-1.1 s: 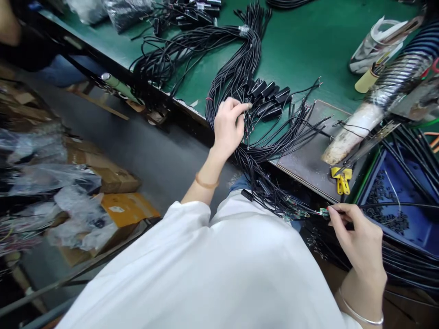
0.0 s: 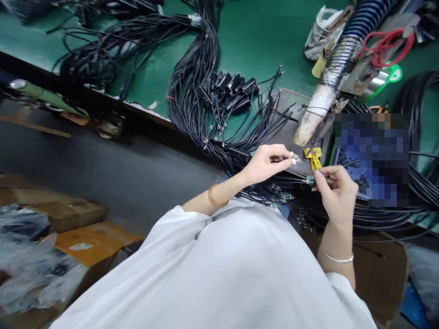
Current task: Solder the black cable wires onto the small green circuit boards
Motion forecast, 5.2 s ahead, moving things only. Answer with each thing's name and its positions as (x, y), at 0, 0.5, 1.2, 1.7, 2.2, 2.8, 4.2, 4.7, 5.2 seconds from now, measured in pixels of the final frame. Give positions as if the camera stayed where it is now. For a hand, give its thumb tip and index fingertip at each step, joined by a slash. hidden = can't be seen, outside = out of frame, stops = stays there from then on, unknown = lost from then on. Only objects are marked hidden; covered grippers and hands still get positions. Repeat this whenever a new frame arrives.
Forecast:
green circuit board with black cable: (311, 180) (309, 174) (308, 175) (310, 170) (309, 162) (312, 158) stops
black cable with stripped wires: (281, 158) (291, 169) (292, 172) (293, 167) (291, 160) (292, 157) stops
left hand: (297, 162)/(295, 165) (307, 171)/(302, 175) (308, 175)/(298, 181) (306, 172)/(297, 177) (305, 164)/(296, 170) (305, 158)/(302, 163) (303, 161)/(295, 167) (303, 160)/(296, 166) (305, 159)/(299, 166)
right hand: (315, 173)/(318, 174) (315, 167)/(316, 170) (313, 167)/(315, 170) (326, 168)/(323, 166) (313, 174)/(314, 175) (313, 170)/(315, 171) stops

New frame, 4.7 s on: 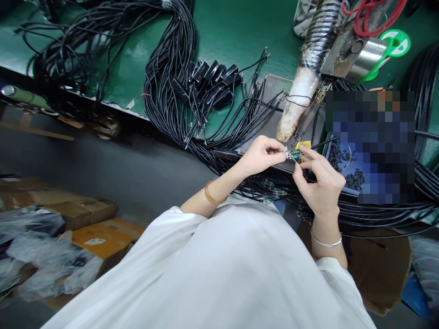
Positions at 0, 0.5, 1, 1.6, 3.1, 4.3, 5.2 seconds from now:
green circuit board with black cable: (295, 155) (296, 154) (296, 154) (296, 156) (297, 155) (293, 164) (294, 171)
black cable with stripped wires: (275, 151) (276, 151) (275, 151) (276, 152) (276, 152) (273, 158) (275, 168)
left hand: (288, 157)/(280, 164) (290, 156)/(284, 163) (290, 155)/(285, 162) (289, 156)/(282, 163) (291, 154)/(290, 160) (290, 162)/(280, 169) (292, 176)/(284, 177)
right hand: (296, 167)/(297, 170) (297, 166)/(297, 168) (297, 166)/(298, 169) (297, 167)/(297, 170) (298, 163)/(299, 166) (294, 175)/(295, 176) (299, 178)/(303, 177)

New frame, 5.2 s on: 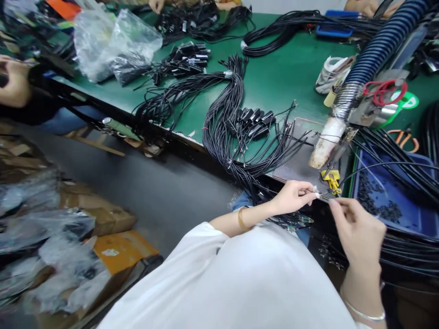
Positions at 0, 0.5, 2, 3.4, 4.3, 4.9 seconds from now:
left hand: (325, 201)/(315, 201) (318, 199)/(310, 202) (318, 195)/(312, 197) (320, 193)/(311, 196) (321, 195)/(312, 196) (317, 194)/(312, 196)
right hand: (330, 204)/(334, 203) (318, 202)/(319, 202) (389, 196)/(392, 194) (329, 198)/(326, 196) stops

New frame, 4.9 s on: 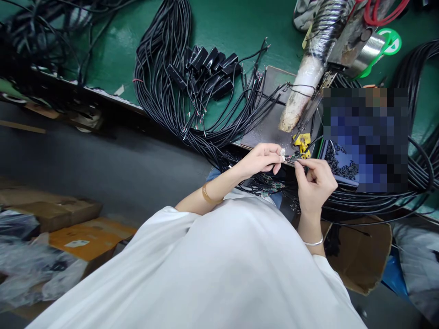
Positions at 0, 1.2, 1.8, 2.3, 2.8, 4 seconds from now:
green circuit board with black cable: (291, 161) (294, 156) (298, 147) (296, 149) stops
black cable with stripped wires: (274, 154) (275, 151) (279, 140) (278, 144) (279, 150) (277, 149)
left hand: (287, 160)/(283, 162) (292, 156)/(282, 161) (295, 143)/(287, 150) (297, 147)/(285, 153) (286, 151)/(288, 150) (289, 150)/(283, 155)

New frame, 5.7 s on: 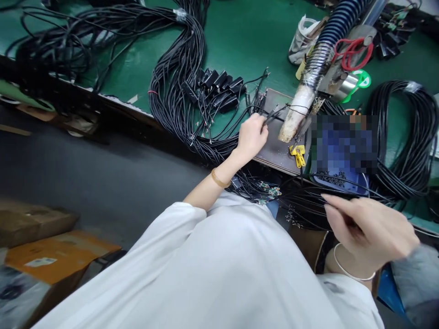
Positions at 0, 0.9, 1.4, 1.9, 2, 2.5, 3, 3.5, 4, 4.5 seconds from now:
green circuit board with black cable: hidden (354, 119) (325, 141) (290, 167) (288, 165) (288, 163) (296, 159) (294, 157) (295, 151) (295, 152)
black cable with stripped wires: (268, 119) (270, 163) (276, 166) (274, 160) (274, 159) (275, 159) (275, 158) (275, 155) (276, 151) (276, 152)
left hand: (264, 126)/(267, 126) (281, 164)/(280, 168) (289, 163)/(285, 175) (291, 164)/(276, 168) (291, 163)/(275, 168) (290, 163)/(283, 162) (289, 158)/(285, 168) (290, 159)/(286, 163) (289, 153)/(285, 159) (287, 154)/(283, 161)
right hand: (325, 202)/(325, 197) (372, 126)/(380, 129) unknown

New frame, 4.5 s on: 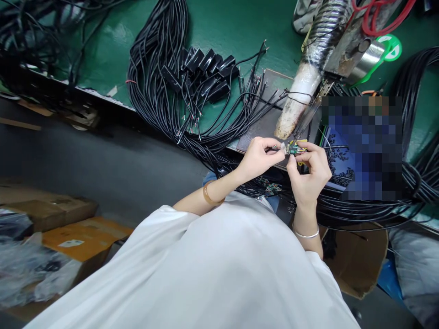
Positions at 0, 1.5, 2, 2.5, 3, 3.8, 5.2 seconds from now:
green circuit board with black cable: (294, 151) (293, 151) (296, 149) (296, 150) (296, 150) (292, 174) (291, 164)
black cable with stripped wires: (272, 149) (272, 150) (274, 148) (273, 150) (273, 148) (267, 158) (268, 161)
left hand: (285, 152)/(280, 160) (283, 154)/(279, 161) (285, 152)/(281, 159) (285, 153)/(281, 160) (285, 152)/(283, 158) (278, 164)/(278, 167) (285, 163)/(276, 169)
right hand: (292, 157)/(294, 163) (291, 160)/(293, 166) (295, 158)/(298, 163) (296, 159)/(299, 164) (297, 158)/(299, 165) (297, 170)/(301, 172) (307, 165)/(309, 163)

